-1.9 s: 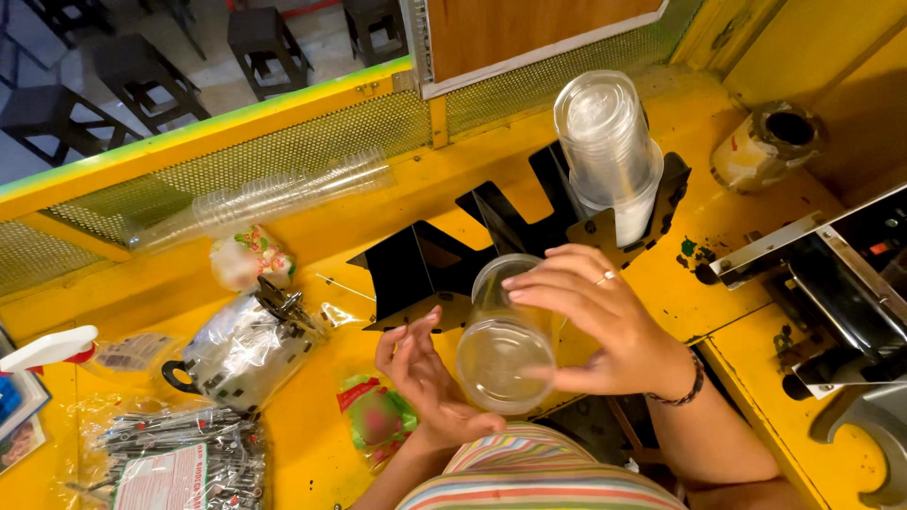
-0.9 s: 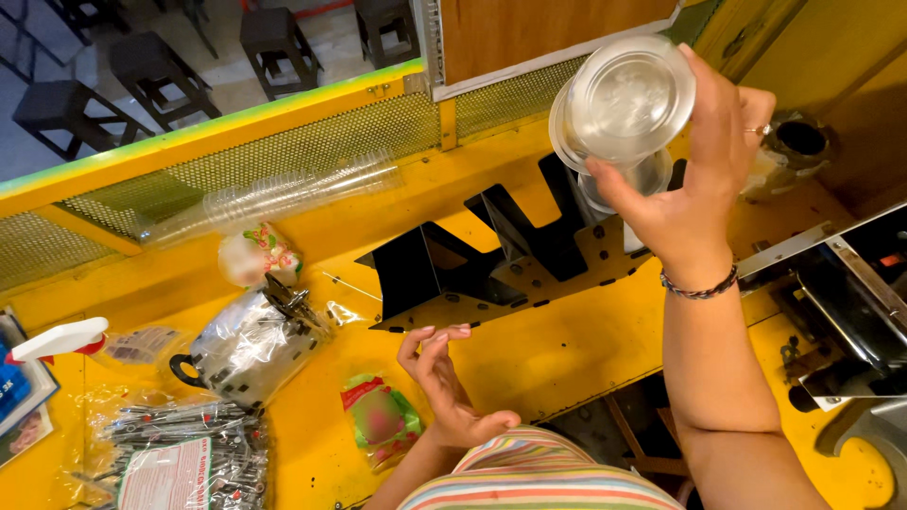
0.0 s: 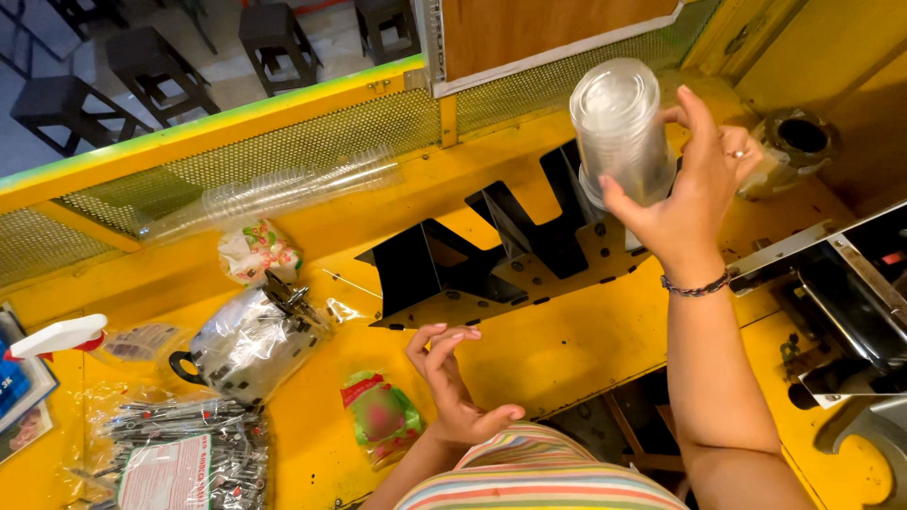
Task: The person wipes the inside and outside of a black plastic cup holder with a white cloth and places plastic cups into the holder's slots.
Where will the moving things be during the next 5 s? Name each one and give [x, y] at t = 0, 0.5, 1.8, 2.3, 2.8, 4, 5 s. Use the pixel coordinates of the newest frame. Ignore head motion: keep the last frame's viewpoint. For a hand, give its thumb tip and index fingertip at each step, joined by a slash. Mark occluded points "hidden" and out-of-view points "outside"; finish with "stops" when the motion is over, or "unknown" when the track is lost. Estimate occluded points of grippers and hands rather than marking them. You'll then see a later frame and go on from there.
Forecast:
left hand: [523, 406]/[457, 333] [518, 405]/[465, 336] [377, 509]/[281, 477] outside/[260, 509] outside [501, 502]/[398, 509] [319, 382]/[226, 348]
right hand: [609, 183]/[682, 100] [593, 212]/[668, 145] [331, 426]/[307, 361] [297, 462]/[259, 406] [369, 485]/[329, 442] [490, 464]/[463, 411] [304, 348]/[283, 293]

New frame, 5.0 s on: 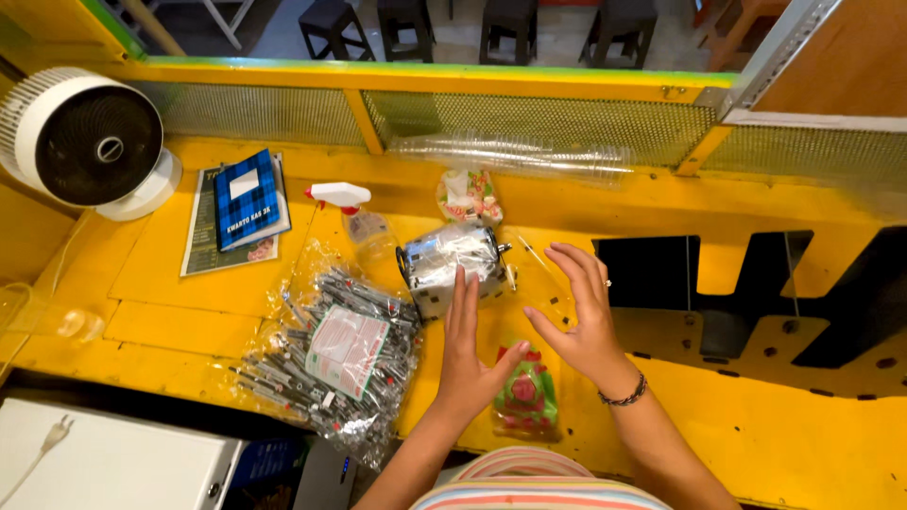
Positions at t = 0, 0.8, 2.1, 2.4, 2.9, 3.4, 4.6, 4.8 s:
stack of narrow clear plastic cups: [513, 154] [513, 154] [472, 153] [474, 155] [478, 149] [482, 127] [532, 296] [505, 337]
left hand: [527, 345]/[472, 274] [478, 161]/[436, 130] [458, 139]/[449, 135] [452, 134]/[460, 138] [448, 130]/[445, 137] [453, 112]/[424, 118] [568, 331]/[476, 300] [566, 380]/[464, 349]
right hand: [530, 308]/[550, 252] [529, 182]/[568, 159] [530, 143]/[524, 152] [527, 151]/[520, 162] [527, 167]/[526, 174] [539, 182]/[538, 180] [626, 415]/[631, 397] [610, 452]/[609, 430]

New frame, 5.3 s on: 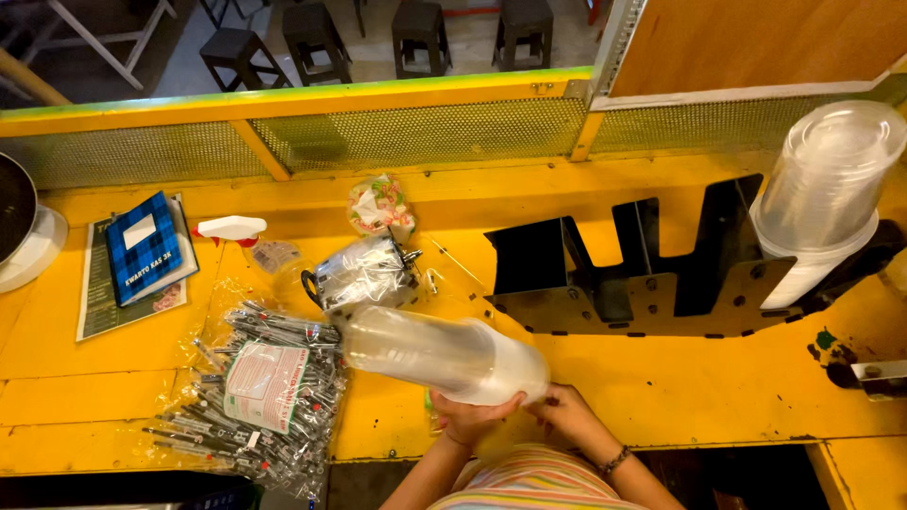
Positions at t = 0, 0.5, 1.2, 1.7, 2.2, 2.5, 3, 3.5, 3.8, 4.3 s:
stack of narrow clear plastic cups: [453, 361] [536, 371] [552, 363] [542, 368] [548, 367] [545, 368] [544, 365] [546, 365] [548, 365] [559, 359]
narrow clear plastic cup: hidden hidden [552, 357] [563, 360] [773, 308] [715, 253] [676, 237] [668, 244] [684, 255] [684, 255]
left hand: [523, 393]/[451, 376] [546, 405]/[511, 380] [569, 401]/[513, 355] [567, 395]/[517, 345] [565, 396]/[515, 346] [561, 400]/[524, 347] [564, 398]/[513, 348] [565, 399]/[513, 350] [565, 398]/[522, 351] [570, 390]/[530, 353]
right hand: [527, 405]/[525, 405] [535, 403]/[533, 398] [575, 384]/[597, 321] [569, 377]/[601, 317] [810, 373]/outside [695, 271]/[794, 236] [667, 247]/[693, 205] [676, 249]/[689, 216] [640, 325]/[646, 269] [572, 388]/[578, 318]

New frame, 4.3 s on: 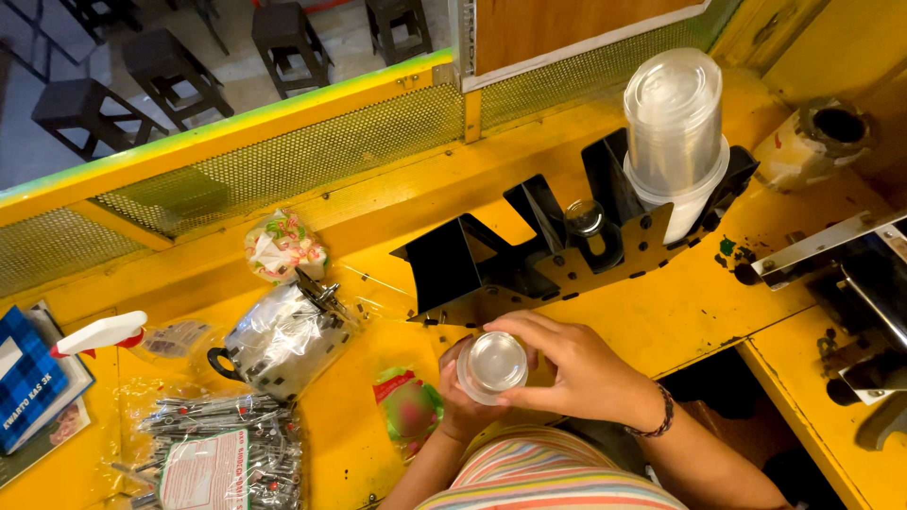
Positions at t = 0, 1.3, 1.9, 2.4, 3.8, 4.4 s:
stack of narrow clear plastic cups: [492, 368] [494, 368] [447, 367] [397, 374] [408, 362] [415, 366]
white tissue cloth: hidden hidden hidden hidden [232, 197] [282, 259]
left hand: [516, 387]/[467, 367] [520, 395]/[476, 349] [465, 397]/[410, 373] [415, 423]/[337, 390] [189, 172]/[184, 165] [270, 223]/[261, 224]
right hand: [504, 402]/[492, 329] [500, 401]/[495, 334] [456, 410]/[444, 368] [410, 414]/[399, 357] [430, 407]/[427, 365] [411, 400]/[406, 356]

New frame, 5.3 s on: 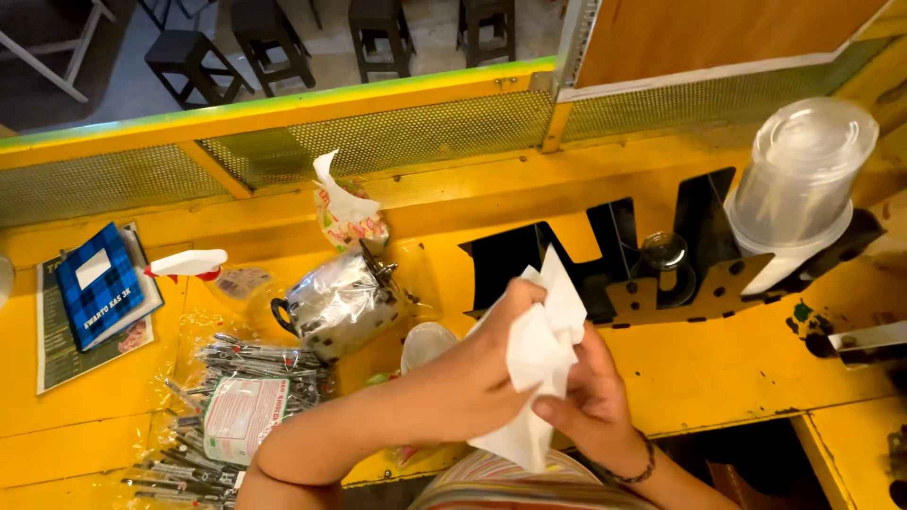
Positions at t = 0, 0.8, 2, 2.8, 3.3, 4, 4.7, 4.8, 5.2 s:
white tissue cloth: [540, 354] [551, 262] [527, 236] [550, 252] [560, 265] [555, 247] [536, 261] [539, 269] [561, 281]
left hand: [557, 367]/[566, 317] [553, 312]/[524, 269] [555, 327]/[536, 280] [555, 326]/[535, 278] [557, 328]/[535, 279] [555, 327]/[535, 278] [548, 340]/[536, 290] [549, 340]/[537, 289] [558, 332]/[536, 278]
right hand: [550, 395]/[576, 317] [571, 278]/[549, 268] [528, 254]/[522, 241] [554, 273]/[544, 262] [564, 281]/[558, 273] [545, 253]/[535, 248] [549, 269]/[540, 258] [553, 278]/[546, 265] [570, 296]/[559, 288]

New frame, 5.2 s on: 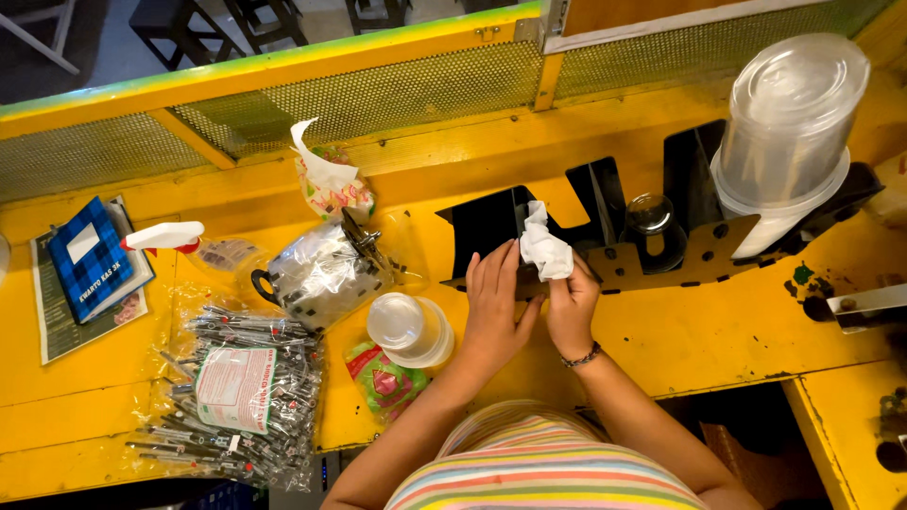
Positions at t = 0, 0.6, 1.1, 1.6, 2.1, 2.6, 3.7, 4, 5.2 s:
white tissue cloth: [544, 246] [558, 260] [559, 248] [544, 237] [523, 240] [549, 244] [565, 293] [543, 230] [588, 204]
left hand: [539, 299]/[515, 243] [541, 296]/[513, 244] [542, 296]/[514, 243] [542, 297]/[514, 244] [539, 300]/[517, 250] [551, 302]/[520, 252] [550, 316]/[561, 280] [538, 249]/[527, 220] [594, 210]/[585, 210]
right hand: [554, 261]/[543, 254] [568, 272]/[560, 266] [555, 246]/[557, 242] [545, 237]/[535, 236] [529, 229]/[522, 204] [589, 237]/[559, 205] [579, 302]/[557, 300] [585, 307]/[559, 294] [629, 294]/[641, 260]

